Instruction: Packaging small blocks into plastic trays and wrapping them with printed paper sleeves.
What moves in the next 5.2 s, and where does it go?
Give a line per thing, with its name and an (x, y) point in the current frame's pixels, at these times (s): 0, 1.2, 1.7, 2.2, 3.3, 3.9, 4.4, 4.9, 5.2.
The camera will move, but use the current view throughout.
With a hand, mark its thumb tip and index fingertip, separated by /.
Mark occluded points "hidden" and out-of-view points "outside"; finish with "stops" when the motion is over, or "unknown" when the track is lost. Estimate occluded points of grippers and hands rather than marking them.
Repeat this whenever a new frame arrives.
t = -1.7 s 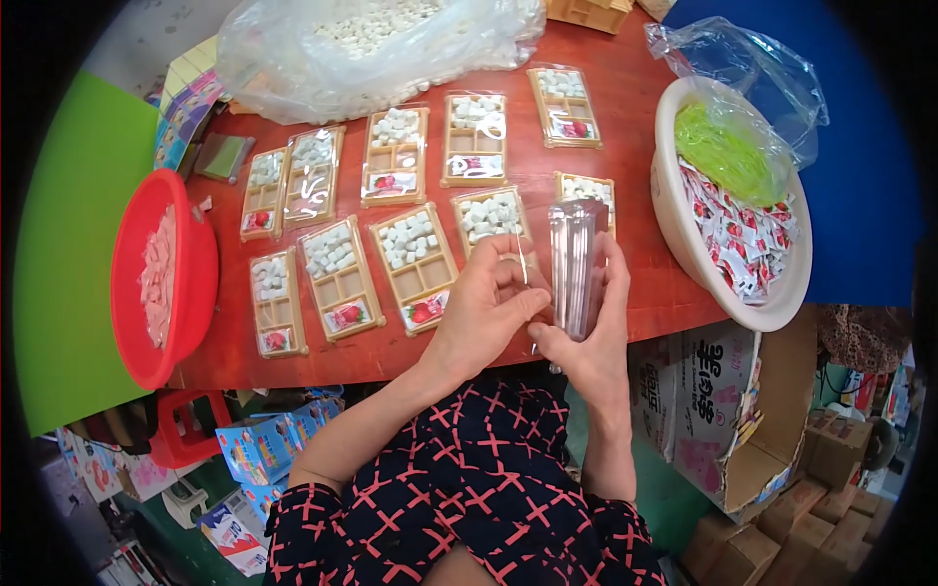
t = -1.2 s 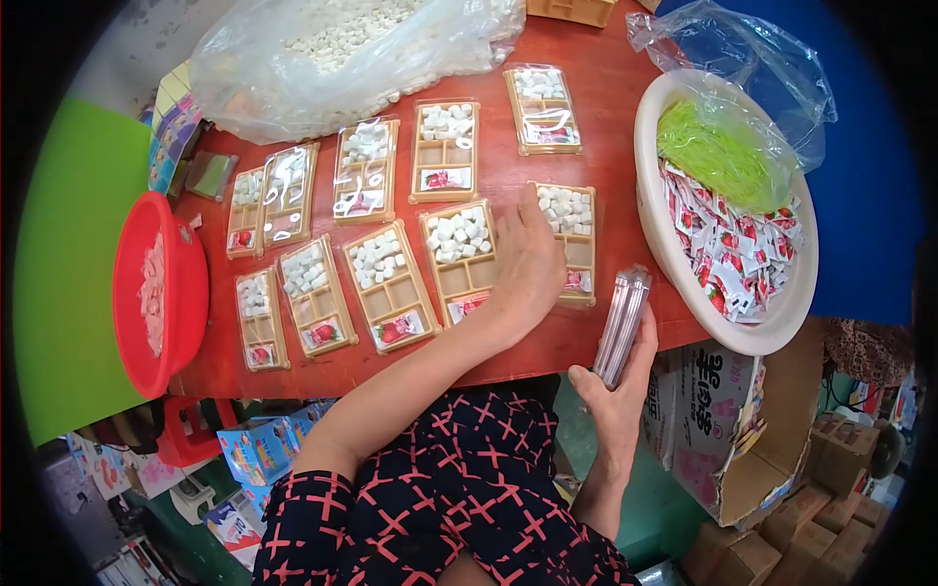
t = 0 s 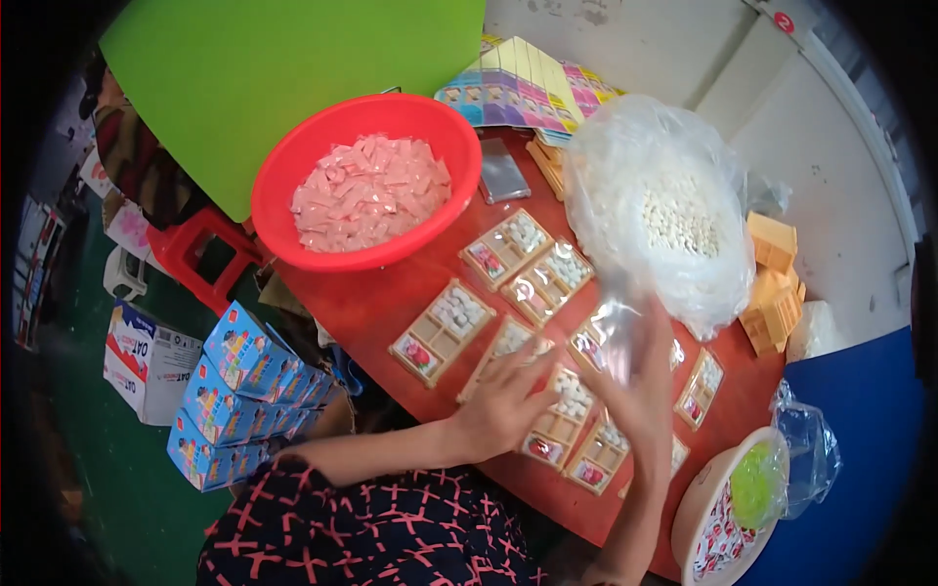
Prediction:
stack of clear plastic lids: (620, 325) (493, 151) stops
sheet of colourful labels: (509, 88) (509, 88) (509, 88) (509, 88) (506, 94) (539, 56) (604, 72) (595, 65) (601, 91)
left hand: (537, 410)/(553, 396) (372, 338)/(378, 332) unknown
right hand: (583, 366)/(644, 295) (495, 164)/(522, 128) (600, 289)/(611, 269) (646, 273)/(668, 249) (526, 125)/(521, 109) (596, 146)/(588, 105) (558, 116)/(569, 69) (544, 123)/(552, 93) (560, 130)/(561, 109)

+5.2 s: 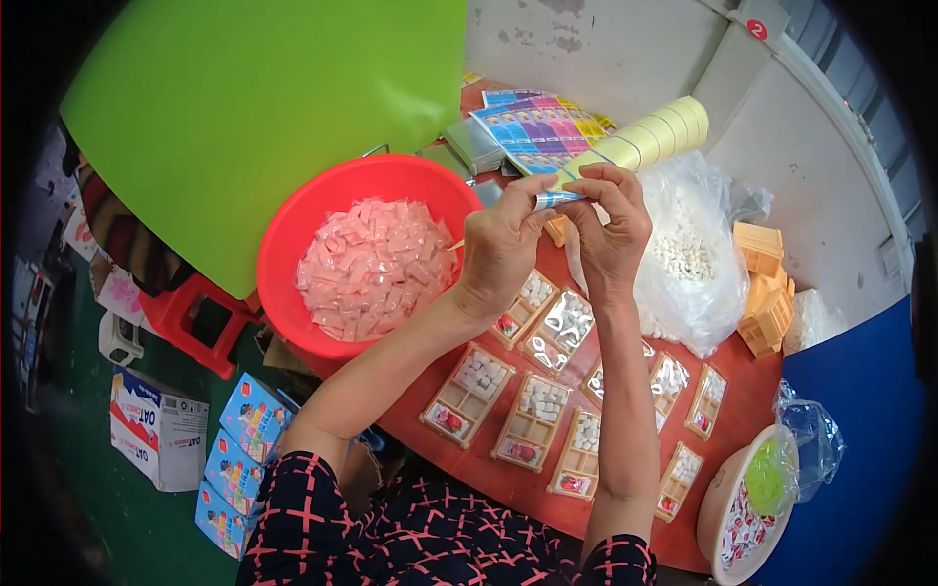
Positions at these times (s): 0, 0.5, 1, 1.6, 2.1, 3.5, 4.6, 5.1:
clear plastic lid: (677, 481) (677, 481) (677, 481) (677, 481) (677, 481) (677, 481) (677, 481) (649, 527)
tan tray of white blocks: (677, 481) (677, 481) (677, 481) (677, 481) (677, 481) (677, 481) (677, 481) (649, 527)
sheet of colourful labels: (608, 158) (553, 146) (547, 134) (547, 137) (555, 137) (502, 148) (555, 199) (555, 199)
blue printed label strip: hidden hidden hidden (509, 202) (507, 194) (667, 551) outside outside
left hand: (549, 211)/(543, 174) (514, 213)/(509, 185) (506, 191)/(507, 188) (502, 176)/(512, 186) (506, 166)/(514, 183) (485, 114)/(469, 105) (661, 492)/(689, 476) (650, 495)/(670, 476)
right hand: (572, 201)/(574, 182) (533, 204)/(542, 187) (528, 195)/(529, 183) (533, 210)/(525, 182) (528, 189)/(525, 177) outside/(689, 578) outside outside

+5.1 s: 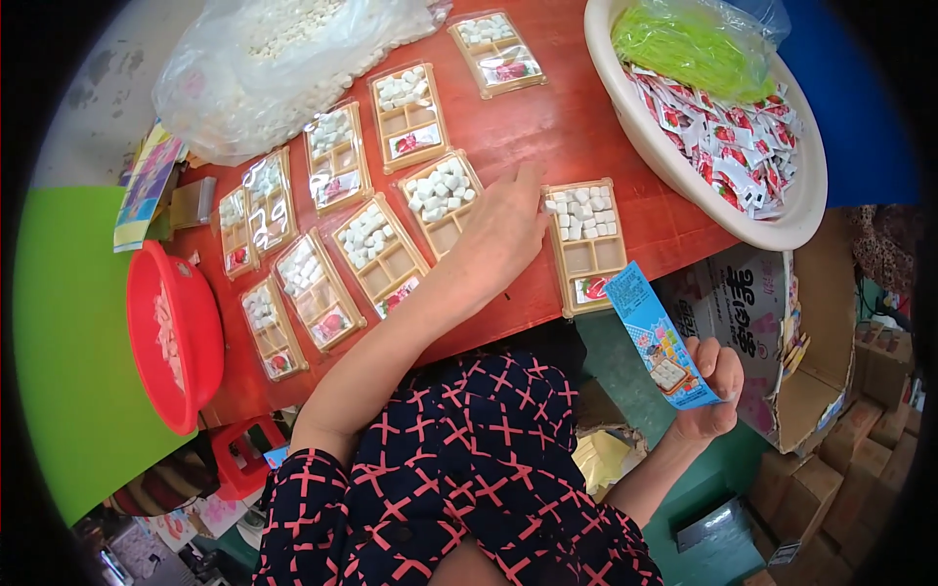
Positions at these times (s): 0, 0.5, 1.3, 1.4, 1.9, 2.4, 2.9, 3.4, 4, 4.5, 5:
clear plastic lid: (588, 246) (593, 246) (600, 243) (600, 243) (600, 237) (564, 214) (596, 228) (599, 232) (599, 232) (597, 253) (604, 287)
tan tray of white blocks: (588, 246) (593, 246) (600, 243) (600, 243) (600, 237) (564, 214) (596, 228) (599, 232) (599, 232) (597, 253) (604, 287)
blue printed label strip: (658, 338) (654, 279) (629, 344) (617, 339) (673, 416) (688, 345) (674, 326) (609, 375) (609, 243) (599, 266) (601, 301)
small white block: (550, 204) (553, 198) (512, 180) stops
left hand: (542, 208)/(539, 164) (557, 204)/(536, 159) (576, 320)/(563, 239) (565, 324)/(554, 259) (598, 322)/(619, 253) (587, 291)/(585, 223) (609, 300)/(620, 243) (578, 364)/(585, 285) (575, 238)/(552, 199) (565, 256)/(546, 210) (576, 285)/(568, 235)
right hand: (726, 416)/(721, 394) (726, 357)/(704, 334) (708, 363)/(695, 347) (709, 368)/(698, 353) (737, 468)/(738, 444) (739, 440)/(740, 407) (739, 409)/(733, 381) (710, 418)/(707, 388) (640, 218)/(667, 225) (627, 248)/(662, 268) (628, 290)/(646, 319)

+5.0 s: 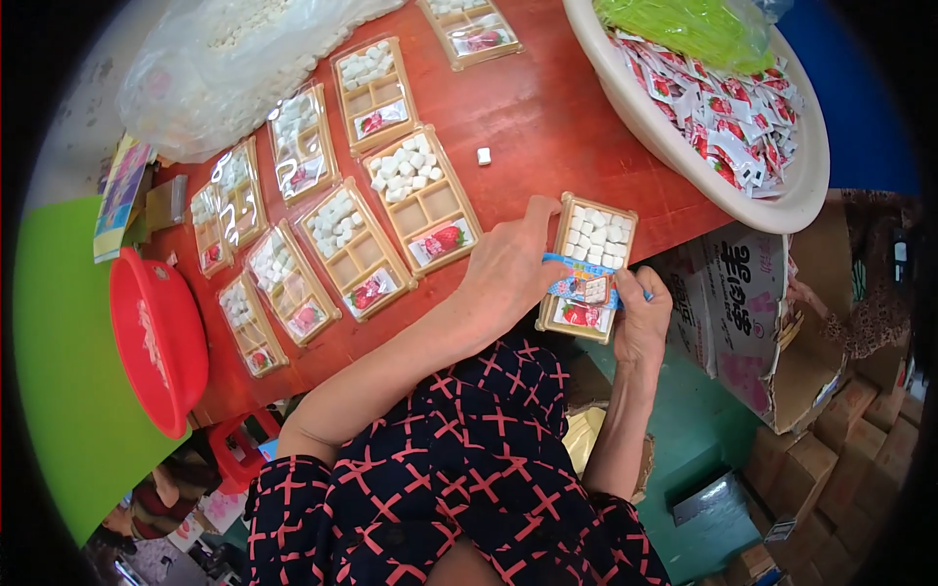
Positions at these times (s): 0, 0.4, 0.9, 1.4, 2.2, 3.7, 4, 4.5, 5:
clear plastic lid: (588, 268) (611, 262) (576, 268) (545, 267) (497, 266) outside stops
tan tray of white blocks: (588, 268) (611, 262) (576, 268) (508, 381) (494, 256) outside stops
blue printed label strip: (585, 283) (604, 280) (569, 297) (518, 337) (507, 272) outside stops
left hand: (559, 265)/(549, 212) (555, 251)/(536, 207) (549, 291)/(552, 271) (506, 358)/(515, 352) (465, 283)/(468, 252) (264, 296)/(262, 281) (167, 351)/(156, 341) (99, 264)/(102, 267) (104, 248)/(102, 245)
right hand: (616, 268)/(636, 298) (644, 276)/(669, 306) (602, 290)/(642, 305) (552, 346)/(557, 339) (492, 286)/(484, 260) (249, 12)/(251, 8) (126, 176)/(116, 179) (144, 205)/(130, 214) (114, 226)/(87, 225)

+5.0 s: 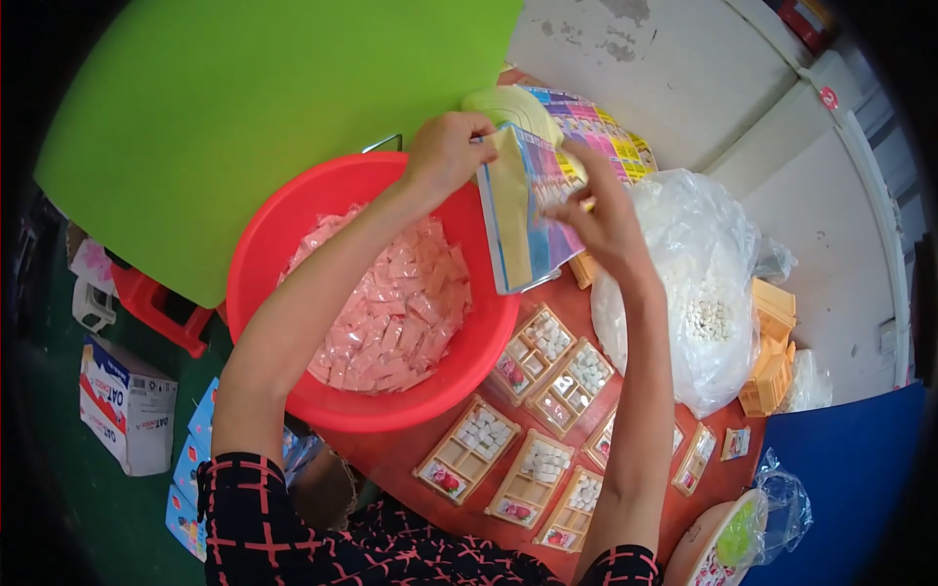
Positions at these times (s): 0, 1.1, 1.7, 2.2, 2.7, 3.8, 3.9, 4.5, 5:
sheet of colourful labels: (528, 183) (555, 191) (552, 232) (572, 224) (576, 231) (542, 279) (538, 278) (556, 243) (571, 274)
left hand: (484, 150)/(483, 142) (580, 127)/(595, 101) (595, 145)/(587, 138) (583, 110)/(585, 124) (596, 173)/(595, 171) (604, 200)/(602, 195) (606, 199)/(599, 186) (619, 208)/(630, 199) (643, 171)/(647, 190)
right hand: (548, 215)/(554, 155) (609, 135)/(607, 118) (602, 160)/(608, 159) (623, 179)/(600, 141) (628, 180)/(628, 165) (609, 217)/(613, 200) (613, 217)/(616, 206) (637, 206)/(637, 212) (652, 220)/(647, 187)

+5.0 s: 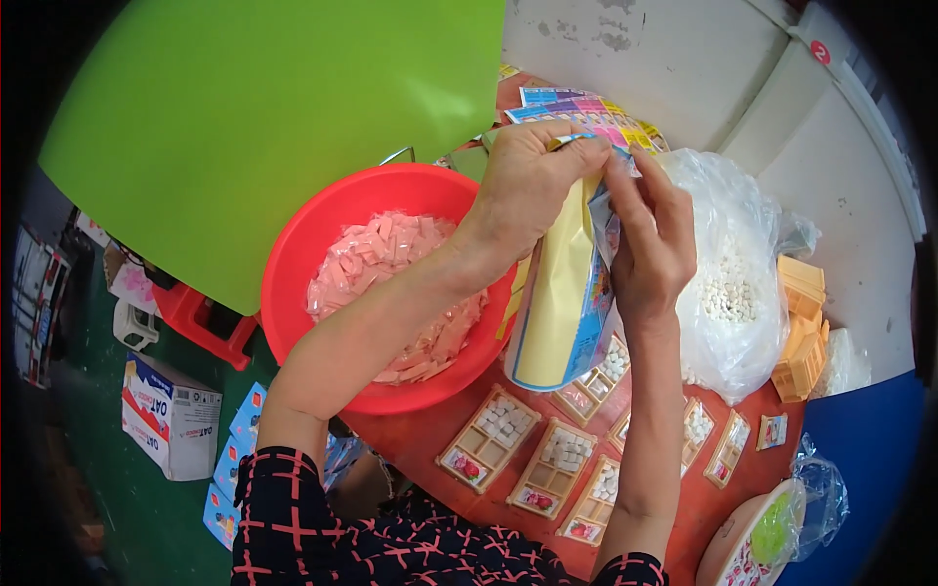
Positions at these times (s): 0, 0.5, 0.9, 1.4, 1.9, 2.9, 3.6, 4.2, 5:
sheet of colourful labels: (569, 256) (558, 219) (564, 139) (575, 162) (567, 213) (491, 231) (536, 283) (523, 324) (545, 308)
left hand: (607, 143)/(616, 161) (564, 157)/(567, 155) (379, 123)/(368, 124) (341, 148)/(334, 148) (360, 147)/(328, 106) (615, 215)/(635, 217) (571, 219)/(574, 209) (572, 230)/(564, 232) (543, 250)/(546, 217)
right hand: (630, 191)/(614, 159) (634, 169)/(634, 161) (680, 191)/(657, 191) (686, 133)/(707, 105) (695, 173)/(727, 132) (685, 237)/(701, 211) (641, 231)/(644, 221) (634, 239)/(639, 236) (622, 239)/(616, 226)

